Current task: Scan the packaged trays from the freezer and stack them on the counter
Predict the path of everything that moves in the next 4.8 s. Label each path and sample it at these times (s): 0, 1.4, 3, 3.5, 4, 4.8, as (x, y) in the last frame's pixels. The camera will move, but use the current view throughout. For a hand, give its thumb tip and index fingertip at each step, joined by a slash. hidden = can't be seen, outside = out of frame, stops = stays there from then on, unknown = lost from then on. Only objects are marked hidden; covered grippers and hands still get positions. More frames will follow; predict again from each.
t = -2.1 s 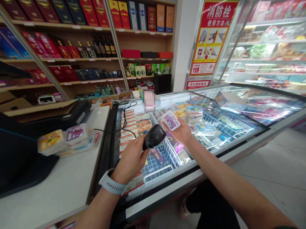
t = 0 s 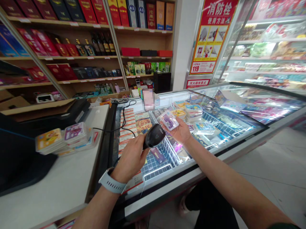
black handheld barcode scanner: (154, 137) (153, 138) (155, 136) (154, 136) (153, 136) (145, 133)
purple-label packaged tray: (169, 121) (151, 110) (35, 139) (47, 138) stops
right hand: (176, 118)/(168, 115) (153, 115)/(149, 106) outside/(32, 133) (112, 132)/(117, 115) (179, 129)/(180, 120) (201, 129)/(202, 120)

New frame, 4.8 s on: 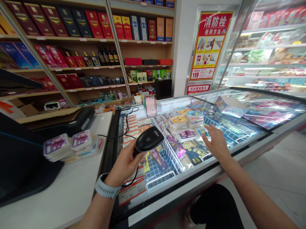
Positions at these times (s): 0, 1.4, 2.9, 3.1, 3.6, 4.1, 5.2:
blue-label packaged tray: (204, 133) (205, 134) (166, 123) stops
right hand: (203, 135)/(204, 126) (207, 140)/(205, 131) (172, 120)/(166, 122) (172, 120)/(165, 122) (172, 121)/(165, 122) (172, 121)/(165, 123) (172, 125)/(165, 124)

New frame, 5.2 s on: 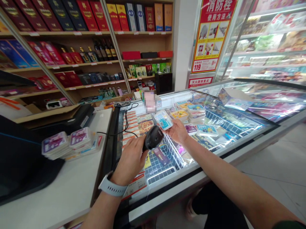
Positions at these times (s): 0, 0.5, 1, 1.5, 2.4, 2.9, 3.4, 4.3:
blue-label packaged tray: (164, 120) (164, 120) (153, 111) (80, 127) (73, 138) (77, 135) stops
right hand: (171, 120)/(164, 119) (171, 121)/(164, 120) (149, 116)/(150, 108) (66, 138)/(80, 128) (48, 160)/(71, 135) (160, 137)/(161, 123) (191, 132)/(195, 121) (211, 138)/(205, 128)

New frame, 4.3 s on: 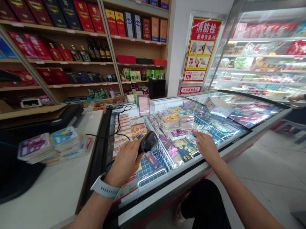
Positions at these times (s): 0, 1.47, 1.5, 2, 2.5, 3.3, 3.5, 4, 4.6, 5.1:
blue-label packaged tray: (193, 135) (173, 120) (172, 120) (163, 123) (163, 124) (164, 126) (164, 126) stops
right hand: (199, 141)/(194, 132) (179, 119)/(172, 117) (178, 118)/(171, 117) (169, 120)/(161, 121) unknown

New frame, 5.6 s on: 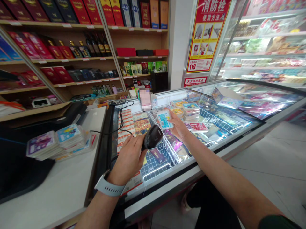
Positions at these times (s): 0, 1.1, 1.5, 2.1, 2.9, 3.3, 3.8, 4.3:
blue-label packaged tray: (165, 120) (163, 114) (108, 112) (12, 144) (39, 142) stops
red-label packaged tray: (198, 127) (198, 127) (198, 127) (198, 127) (198, 127) (198, 127) (199, 129) (208, 124)
right hand: (168, 121)/(165, 109) (169, 111)/(162, 107) (105, 116)/(106, 110) (7, 154)/(22, 141) (78, 136)/(86, 116) (189, 125)/(189, 118) (198, 134)/(197, 124) (213, 124)/(207, 120)

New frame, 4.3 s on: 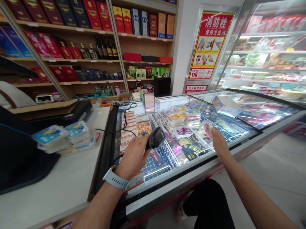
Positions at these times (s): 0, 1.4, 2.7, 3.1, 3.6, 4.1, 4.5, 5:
black handheld barcode scanner: (155, 139) (153, 136) (160, 123) (156, 128) stops
red-label packaged tray: (208, 130) (176, 125) (172, 112) (171, 112) (169, 113) (170, 113) (170, 113) (168, 116)
left hand: (149, 148)/(152, 136) (147, 146)/(149, 135) (154, 132)/(157, 121) (151, 138)/(153, 126) (153, 138)/(156, 128) stops
right hand: (213, 130)/(207, 125) (185, 118)/(175, 118) (177, 110)/(171, 105) (176, 110)/(170, 105) (175, 111)/(169, 106) (176, 111)/(169, 106) (176, 111)/(169, 106) (178, 108)/(165, 109)

